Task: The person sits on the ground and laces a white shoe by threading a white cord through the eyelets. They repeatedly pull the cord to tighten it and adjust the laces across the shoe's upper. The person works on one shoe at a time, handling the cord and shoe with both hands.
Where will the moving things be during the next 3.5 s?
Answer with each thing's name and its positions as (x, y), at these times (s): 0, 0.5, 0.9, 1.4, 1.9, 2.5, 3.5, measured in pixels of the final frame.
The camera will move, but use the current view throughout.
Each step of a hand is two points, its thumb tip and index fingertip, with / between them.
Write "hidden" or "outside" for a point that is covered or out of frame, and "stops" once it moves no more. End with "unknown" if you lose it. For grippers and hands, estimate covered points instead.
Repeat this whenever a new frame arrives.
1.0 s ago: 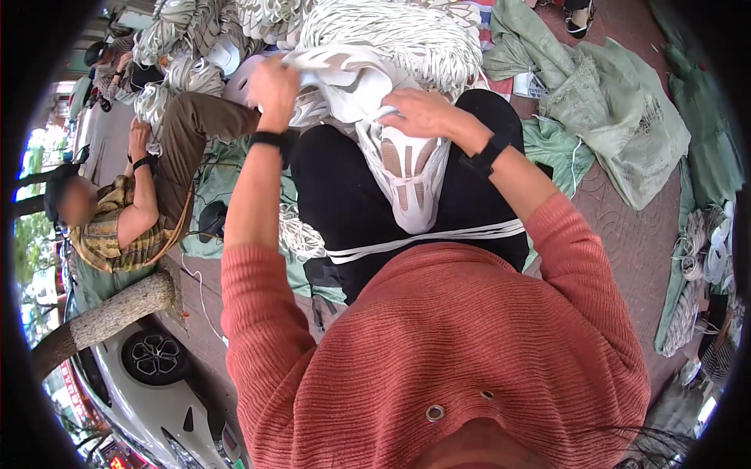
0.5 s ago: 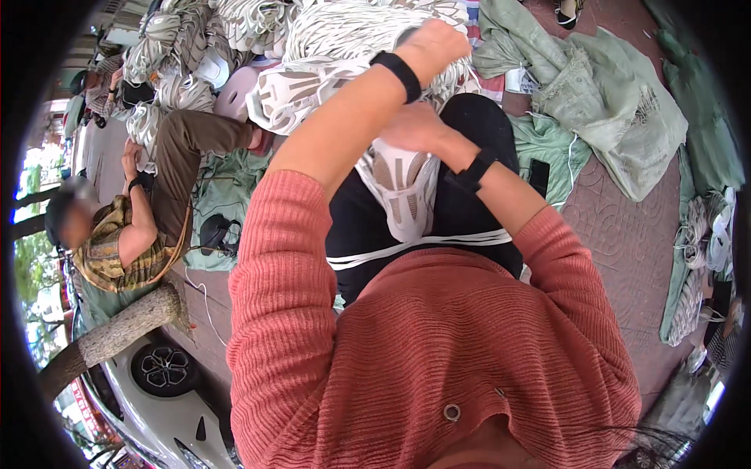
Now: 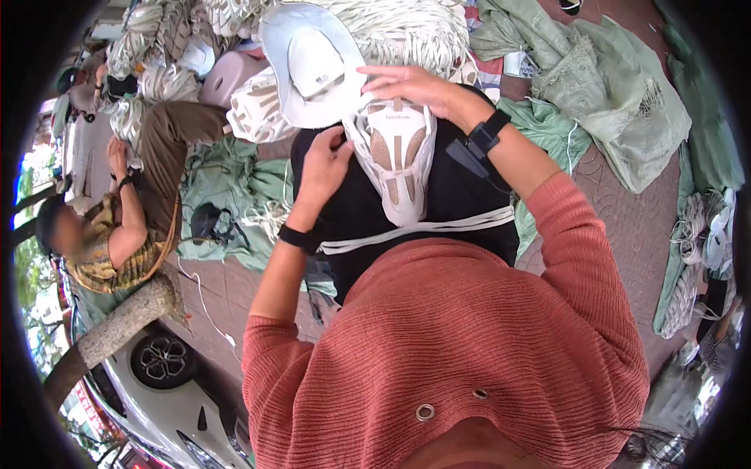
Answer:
left hand: (346, 144)/(340, 132) (355, 151)/(345, 124) (394, 189)/(377, 164) (394, 177)/(370, 131) (374, 163)/(354, 137) (362, 157)/(358, 155) (363, 145)/(352, 153)
right hand: (376, 94)/(358, 74) (363, 40)/(355, 55) (391, 68)/(390, 60) (415, 154)/(413, 149) (409, 145)/(410, 144) (409, 143)/(404, 138) (442, 169)/(425, 104)

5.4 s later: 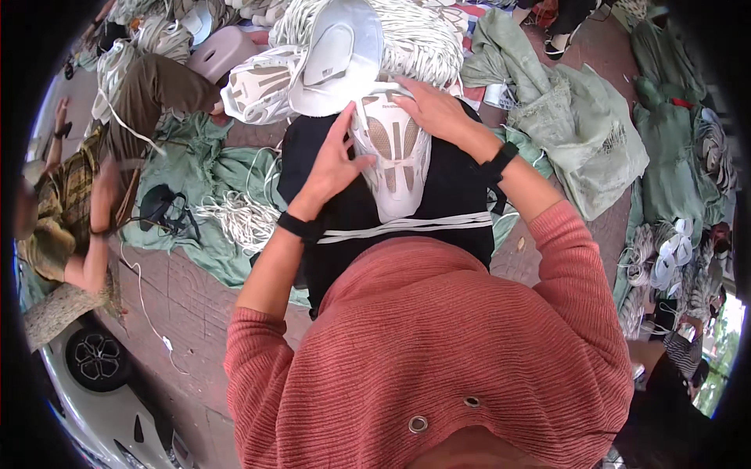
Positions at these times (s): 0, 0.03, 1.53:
left hand: (378, 160)/(351, 104) (368, 158)/(348, 110) (359, 159)/(355, 151)
right hand: (399, 103)/(401, 84) (400, 103)/(400, 82) (391, 149)/(392, 143)

